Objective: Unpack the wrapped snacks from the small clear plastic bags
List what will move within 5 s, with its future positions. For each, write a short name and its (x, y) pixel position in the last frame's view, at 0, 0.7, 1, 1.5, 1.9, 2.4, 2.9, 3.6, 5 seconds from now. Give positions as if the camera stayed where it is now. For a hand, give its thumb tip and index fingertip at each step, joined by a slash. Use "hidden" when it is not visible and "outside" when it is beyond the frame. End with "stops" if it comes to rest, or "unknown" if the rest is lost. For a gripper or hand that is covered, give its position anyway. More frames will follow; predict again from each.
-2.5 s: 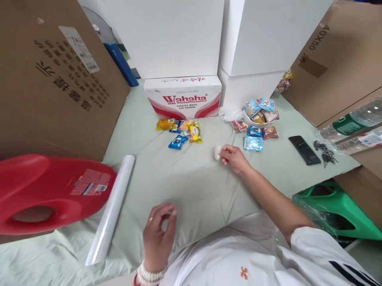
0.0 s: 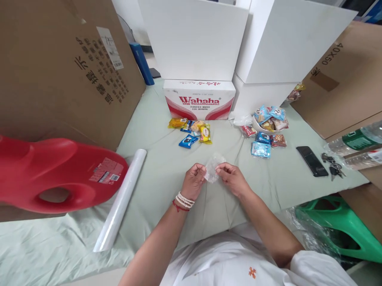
clear plastic wrap piece: (213, 168) (216, 170) (211, 169) (216, 170) (213, 174) (212, 179) (217, 175) (217, 185) (223, 176)
left hand: (207, 166)/(203, 172) (186, 161)/(180, 159) (220, 177)/(211, 170) (205, 186)/(204, 188) (207, 200)/(209, 204) (209, 169)/(206, 176) (203, 172)/(197, 175) (187, 167)/(192, 180) (196, 186)/(196, 170)
right hand: (216, 169)/(216, 170) (239, 171)/(239, 174) (232, 175)/(232, 177) (238, 178)/(239, 179) (216, 164)/(215, 166) (218, 166)/(217, 168) (232, 164)/(232, 167) (242, 167)/(239, 168) (239, 149)/(239, 154)

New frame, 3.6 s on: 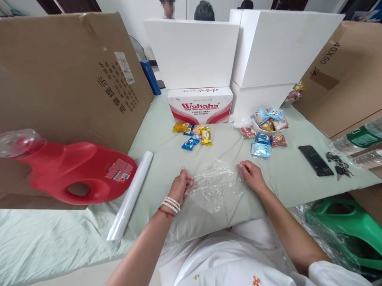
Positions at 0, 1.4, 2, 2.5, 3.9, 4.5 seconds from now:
yellow snack packet: (206, 136) (206, 136) (206, 136) (207, 134) (216, 170) (216, 170)
clear plastic wrap piece: (216, 184) (222, 176) (222, 178) (217, 183) (217, 180) (207, 165)
left hand: (188, 167)/(193, 179) (197, 185)/(197, 170) (205, 181)/(200, 165) (207, 183)/(201, 165) (201, 218)/(205, 203) (182, 162)/(181, 159)
right hand: (240, 166)/(238, 168) (238, 150)/(239, 155) (242, 148)/(242, 150) (207, 133)/(211, 135) (242, 199)/(236, 191) (229, 160)/(227, 158)

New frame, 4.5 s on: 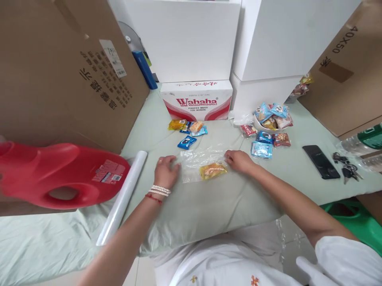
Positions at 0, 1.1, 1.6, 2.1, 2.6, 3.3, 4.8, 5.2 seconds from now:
yellow snack packet: (213, 170) (209, 173) (209, 174) (212, 169) (206, 168) (230, 153) (244, 146) (244, 146)
clear plastic wrap piece: (204, 165) (211, 172) (212, 171) (217, 166) (206, 167) (230, 153) (244, 146) (244, 146)
left hand: (177, 162)/(176, 159) (196, 188)/(205, 184) (195, 177)/(192, 179) (212, 180)/(217, 171) (205, 183)/(212, 172) (191, 173)/(197, 174) (200, 170)/(200, 173) (203, 174)/(201, 177)
right hand: (228, 161)/(226, 159) (218, 178)/(207, 175) (217, 179)/(206, 176) (229, 164)/(228, 155) (204, 164)/(204, 166) (237, 154)/(235, 146) (204, 181)/(200, 180) (210, 170)/(213, 174)

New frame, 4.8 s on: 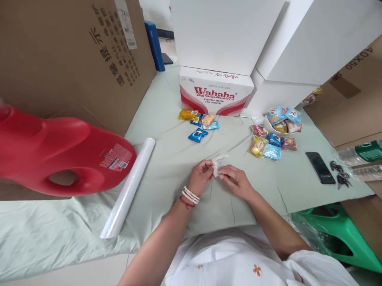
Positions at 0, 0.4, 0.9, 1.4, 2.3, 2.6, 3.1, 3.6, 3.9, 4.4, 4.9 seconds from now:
clear plastic wrap piece: (216, 166) (222, 171) (232, 160) (221, 175) (222, 175) (222, 175) (224, 169) (229, 168) (228, 168) (228, 165) (231, 165)
left hand: (218, 165)/(214, 168) (221, 169)/(217, 172) (218, 162)/(216, 161) (214, 163)/(210, 165) (223, 169)/(215, 167) (224, 170)/(221, 170) (215, 162)/(209, 165) (218, 164)/(213, 167) (229, 179)/(223, 164) (211, 171)/(212, 161) (214, 186)/(223, 181)
right hand: (222, 176)/(216, 175) (228, 165)/(228, 169) (240, 170)/(237, 172) (234, 198)/(227, 198) (227, 178)/(225, 179) (225, 173)/(225, 177) (243, 170)/(242, 172) (243, 159)/(241, 163) (245, 158)/(241, 160) (247, 158)/(245, 160) (248, 157)/(247, 155)

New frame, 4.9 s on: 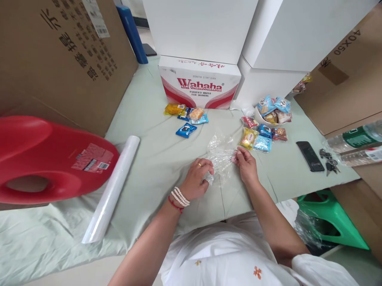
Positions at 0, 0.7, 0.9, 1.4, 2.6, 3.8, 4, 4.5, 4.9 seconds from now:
clear plastic wrap piece: (221, 159) (221, 155) (221, 155) (222, 156) (223, 164) (213, 169) (213, 166) (209, 158) (211, 156)
left hand: (204, 182)/(212, 176) (212, 182)/(215, 178) (218, 180)/(217, 181) (218, 177)/(218, 180) (209, 167)/(209, 156) (182, 164)/(179, 169) (188, 154)/(178, 147) (177, 134)/(177, 144) (193, 167)/(183, 163)
right hand: (238, 150)/(237, 148) (223, 179)/(220, 180) (221, 177)/(217, 176) (220, 172)/(222, 178) (230, 195)/(229, 190) (232, 166)/(230, 160) (222, 149)/(225, 145) (231, 132)/(228, 136) (231, 131)/(233, 124)

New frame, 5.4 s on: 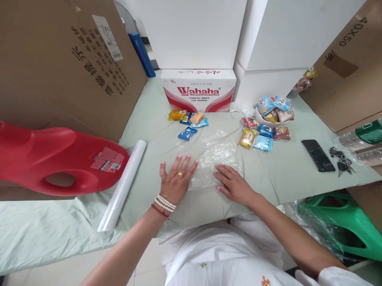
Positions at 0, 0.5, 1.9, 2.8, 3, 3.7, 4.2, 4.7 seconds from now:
orange snack packet: (197, 118) (197, 118) (210, 162) stops
clear plastic wrap piece: (214, 161) (215, 168) (214, 171) (211, 157) (208, 154) (212, 159) (209, 165) (213, 163)
left hand: (186, 173)/(195, 163) (194, 184)/(194, 167) (195, 184)/(193, 168) (185, 166)/(184, 170) (186, 154)/(183, 156) (207, 167)/(214, 162) (169, 151)/(174, 150) (202, 161)/(199, 161)
right hand: (219, 187)/(213, 174) (224, 146)/(222, 149) (221, 166)/(208, 160) (234, 159)/(232, 162) (232, 152)/(230, 154) (213, 148)/(207, 149) (216, 171)/(206, 170) (217, 172)/(208, 172)

